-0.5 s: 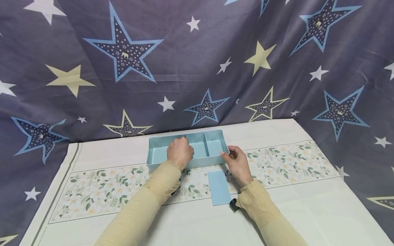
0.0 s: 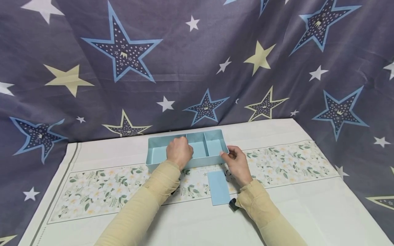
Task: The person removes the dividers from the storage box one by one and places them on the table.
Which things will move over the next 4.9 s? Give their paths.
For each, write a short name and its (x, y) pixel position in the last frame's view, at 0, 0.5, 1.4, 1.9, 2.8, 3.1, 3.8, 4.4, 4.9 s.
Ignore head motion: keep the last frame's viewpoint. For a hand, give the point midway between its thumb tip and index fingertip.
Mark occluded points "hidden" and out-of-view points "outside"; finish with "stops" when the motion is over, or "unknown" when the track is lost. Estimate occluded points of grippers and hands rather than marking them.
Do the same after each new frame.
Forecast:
light blue plastic divider: (187, 141) (187, 139) (186, 137) (185, 138) (191, 148) (192, 152) (200, 167) (199, 179) (197, 185)
left hand: (182, 148) (182, 146) (181, 143) (178, 140) (182, 145) (183, 149) (190, 164) (189, 177) (186, 184)

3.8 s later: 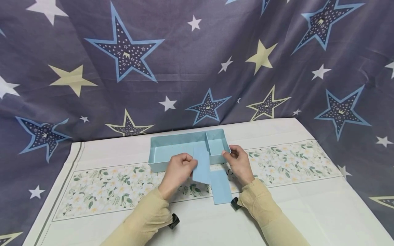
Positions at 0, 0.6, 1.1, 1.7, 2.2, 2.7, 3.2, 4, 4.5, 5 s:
light blue plastic divider: (201, 165) (200, 178) (198, 184) (198, 187) (198, 188) stops
left hand: (191, 162) (190, 175) (187, 182) (187, 186) (187, 187) (186, 187) (185, 188) (185, 188) (183, 188) (181, 188)

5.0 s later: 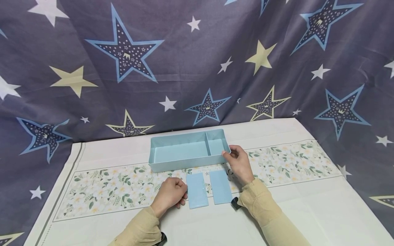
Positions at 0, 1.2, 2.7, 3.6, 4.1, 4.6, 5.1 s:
left hand: (181, 188) (188, 178) (198, 158) (198, 150) (198, 145) (199, 142) (200, 141)

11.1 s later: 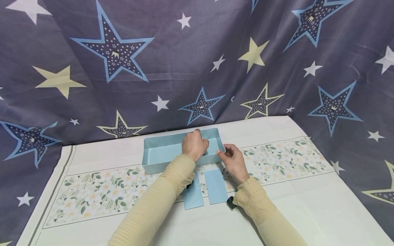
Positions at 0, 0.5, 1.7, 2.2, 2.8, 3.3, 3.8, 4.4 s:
light blue plastic divider: (202, 141) (202, 141) (200, 140) (199, 139) (196, 139) (194, 140) (192, 143) (192, 149)
left hand: (197, 140) (198, 138) (193, 137) (191, 136) (188, 134) (184, 135) (181, 139) (180, 145)

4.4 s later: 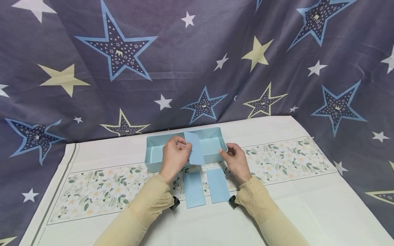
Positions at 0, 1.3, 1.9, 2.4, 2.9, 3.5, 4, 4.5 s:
light blue plastic divider: (195, 148) (190, 170) (188, 177) (186, 182) (182, 187) (177, 190) (174, 192) (173, 193)
left hand: (183, 144) (179, 164) (177, 170) (175, 176) (171, 181) (166, 185) (163, 187) (161, 188)

